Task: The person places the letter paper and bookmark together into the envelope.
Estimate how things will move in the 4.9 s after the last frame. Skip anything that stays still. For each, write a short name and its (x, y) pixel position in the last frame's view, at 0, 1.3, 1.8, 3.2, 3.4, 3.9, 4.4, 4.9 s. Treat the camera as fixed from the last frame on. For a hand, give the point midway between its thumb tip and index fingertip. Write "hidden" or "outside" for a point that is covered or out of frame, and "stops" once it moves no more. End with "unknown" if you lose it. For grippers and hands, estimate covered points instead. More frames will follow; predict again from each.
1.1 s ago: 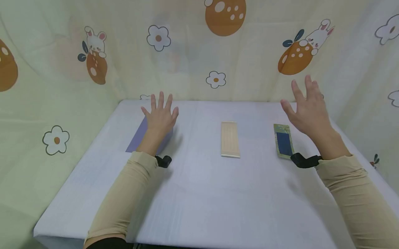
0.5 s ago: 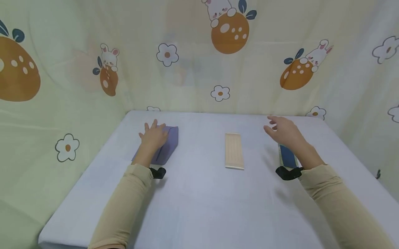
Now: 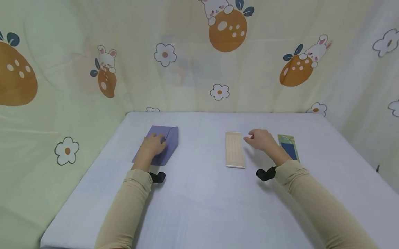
right hand: (252, 136) (244, 140) (243, 140) (245, 141) (245, 142) (247, 141) stops

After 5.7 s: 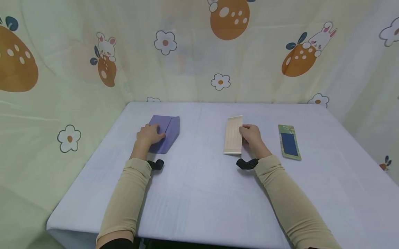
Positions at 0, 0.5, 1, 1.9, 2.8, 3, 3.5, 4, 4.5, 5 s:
cream letter paper: (233, 136) (231, 134) (230, 133) (229, 132) (226, 128) (226, 128) (224, 127) (223, 126) (221, 125) (220, 124)
right hand: (247, 128) (247, 128) (246, 127) (245, 126) (243, 124) (242, 124) (241, 123) (239, 123) stops

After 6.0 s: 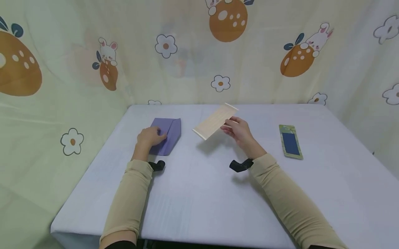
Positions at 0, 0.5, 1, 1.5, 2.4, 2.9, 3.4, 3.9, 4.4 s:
cream letter paper: (216, 121) (215, 119) (211, 121) (206, 123) (197, 126) (191, 129) (190, 129) stops
right hand: (232, 119) (232, 116) (225, 118) (220, 119) (211, 121) (206, 123) (203, 124) (199, 129) (197, 133)

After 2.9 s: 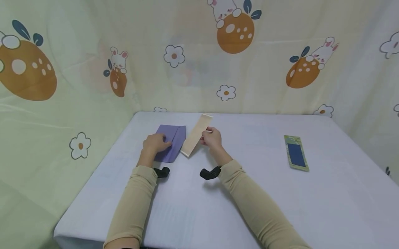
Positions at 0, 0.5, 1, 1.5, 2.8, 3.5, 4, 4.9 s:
cream letter paper: (196, 136) (195, 136) (195, 139) (195, 139) (185, 130) (192, 130) (195, 133) (181, 136)
right hand: (211, 130) (208, 131) (204, 136) (202, 140) (200, 133) (199, 137) (198, 140) (191, 137)

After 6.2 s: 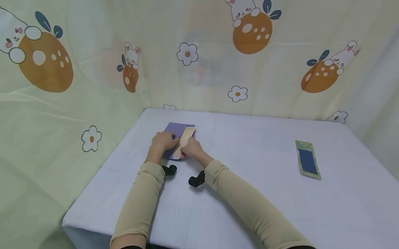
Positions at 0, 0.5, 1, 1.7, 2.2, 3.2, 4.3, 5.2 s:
cream letter paper: (184, 142) (182, 141) (181, 142) (178, 144) (178, 145) stops
right hand: (192, 146) (190, 147) (187, 143) (185, 143) (186, 142) (256, 124) (307, 141) (308, 146)

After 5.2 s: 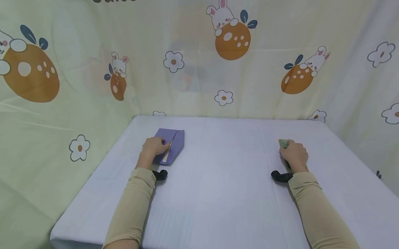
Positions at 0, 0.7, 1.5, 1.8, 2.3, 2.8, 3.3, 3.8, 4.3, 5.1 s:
green and blue bookmark: (289, 156) (289, 158) (282, 158) (278, 157) (272, 156) (268, 155) (265, 155) (264, 154) (262, 153) (260, 150)
right hand: (290, 144) (297, 143) (293, 145) (290, 145) (285, 144) (281, 143) (277, 142) (276, 140) (275, 139) (274, 136)

